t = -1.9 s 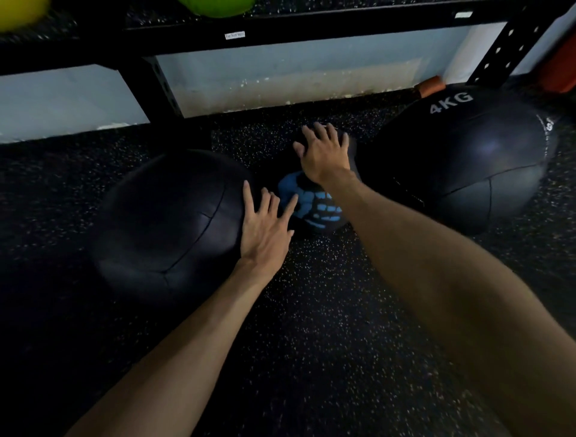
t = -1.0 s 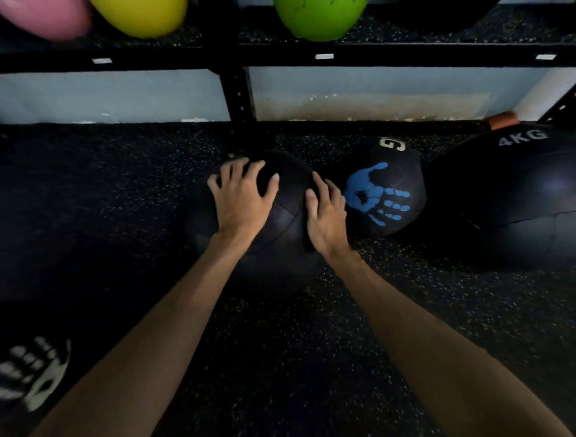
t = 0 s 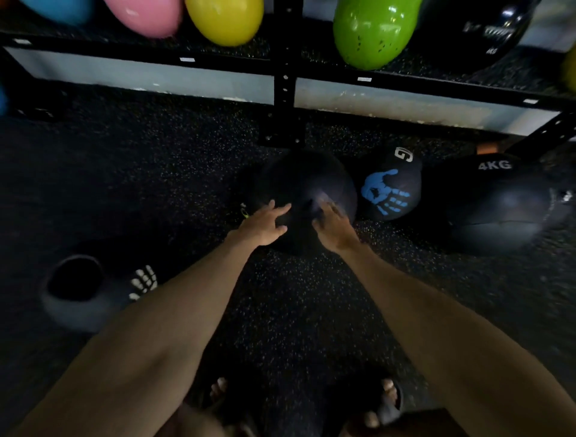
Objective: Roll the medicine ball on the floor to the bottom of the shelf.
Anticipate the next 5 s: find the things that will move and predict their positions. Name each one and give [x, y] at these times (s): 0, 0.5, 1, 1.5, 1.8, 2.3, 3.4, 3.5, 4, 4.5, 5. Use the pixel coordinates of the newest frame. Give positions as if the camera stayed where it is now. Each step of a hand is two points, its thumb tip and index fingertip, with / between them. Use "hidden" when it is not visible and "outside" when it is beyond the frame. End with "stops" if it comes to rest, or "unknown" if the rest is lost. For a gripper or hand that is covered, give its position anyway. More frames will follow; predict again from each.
7 kg medicine ball with pale handprint: [97, 290] [97, 290] [97, 290] [97, 290] [97, 290] [116, 288] [177, 242] [184, 238] [207, 201] [245, 201] [229, 216]
left hand: [285, 225]/[288, 203] [26, 421]/[54, 400] outside outside outside [32, 296]/[34, 289] [160, 208]/[154, 191] [160, 199]/[157, 184] [184, 176]/[175, 169] [227, 188]/[217, 162] [186, 192]/[186, 171]
right hand: [313, 219]/[319, 205] [132, 361]/[163, 348] outside outside outside [72, 291]/[117, 282] [151, 227]/[184, 226] [161, 217]/[195, 218] [189, 186]/[212, 180] [239, 190]/[258, 186] [213, 199]/[228, 193]

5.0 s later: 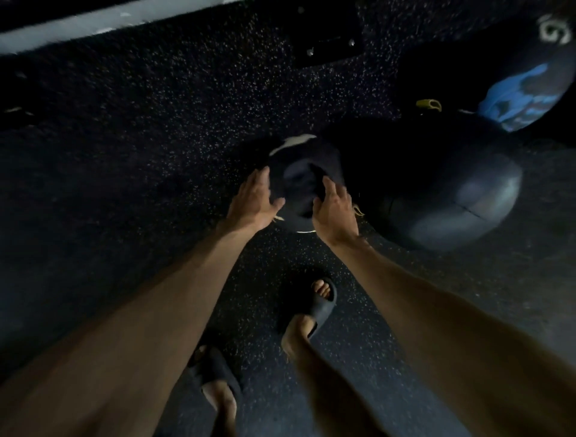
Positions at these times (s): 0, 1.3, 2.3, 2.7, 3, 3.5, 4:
left hand: [282, 198]/[264, 167] outside outside outside outside outside outside
right hand: [318, 198]/[326, 179] outside outside outside outside outside outside

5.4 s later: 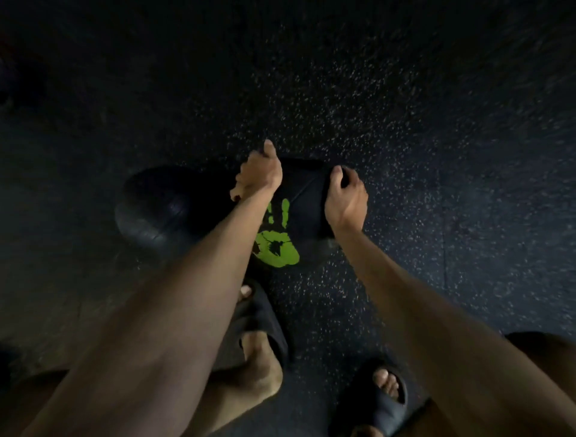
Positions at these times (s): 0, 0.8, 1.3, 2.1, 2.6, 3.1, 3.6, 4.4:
5 kg medicine ball with green handprint: [292, 214] [311, 121] [345, 83] [353, 10] outside outside outside outside
left hand: [265, 142]/[259, 157] [302, 56]/[288, 64] [320, 19]/[306, 19] outside outside outside outside outside
right hand: [338, 167]/[339, 169] [302, 90]/[335, 71] [374, 2]/[379, 19] outside outside outside outside outside

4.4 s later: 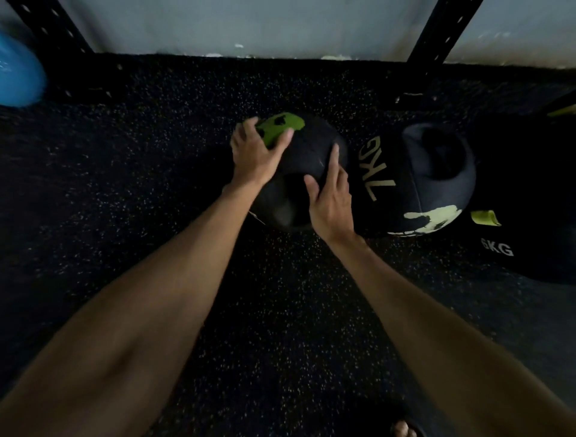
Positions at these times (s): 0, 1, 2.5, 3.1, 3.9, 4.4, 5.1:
5 kg medicine ball with green handprint: [292, 169] [289, 131] [303, 136] stops
left hand: [292, 130]/[259, 122] [280, 125]/[257, 110] unknown
right hand: [307, 179]/[335, 151] [306, 129]/[328, 109] unknown

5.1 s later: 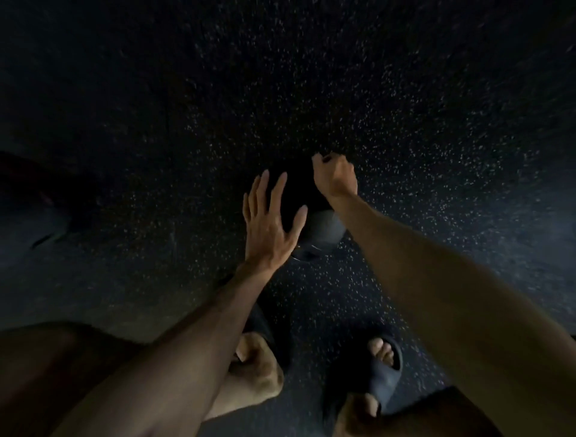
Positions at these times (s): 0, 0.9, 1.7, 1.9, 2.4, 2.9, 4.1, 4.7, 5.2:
small black 3 kg slam ball: [304, 212] [284, 125] [308, 26] [315, 20] outside outside outside outside outside
left hand: [300, 200]/[283, 175] [254, 84]/[250, 80] outside outside outside outside outside outside unknown
right hand: [318, 156]/[318, 168] [297, 66]/[304, 75] outside outside outside outside outside outside unknown

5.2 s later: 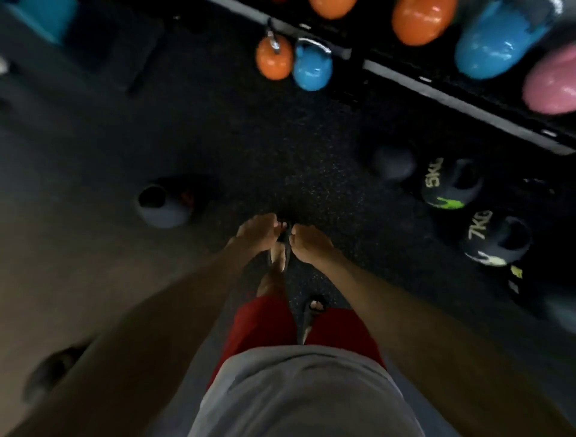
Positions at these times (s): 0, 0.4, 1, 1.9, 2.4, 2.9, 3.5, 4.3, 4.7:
black laced 2 kg wall ball: hidden outside outside outside outside outside outside [163, 393] [179, 371]
left hand: [276, 231]/[271, 233] [193, 371]/[193, 363] outside outside outside outside outside [129, 433]/[113, 409] [161, 378]/[156, 357]
right hand: [289, 239]/[293, 240] [207, 341]/[215, 332] outside outside outside outside outside [161, 422]/[177, 414] [138, 414]/[162, 407]

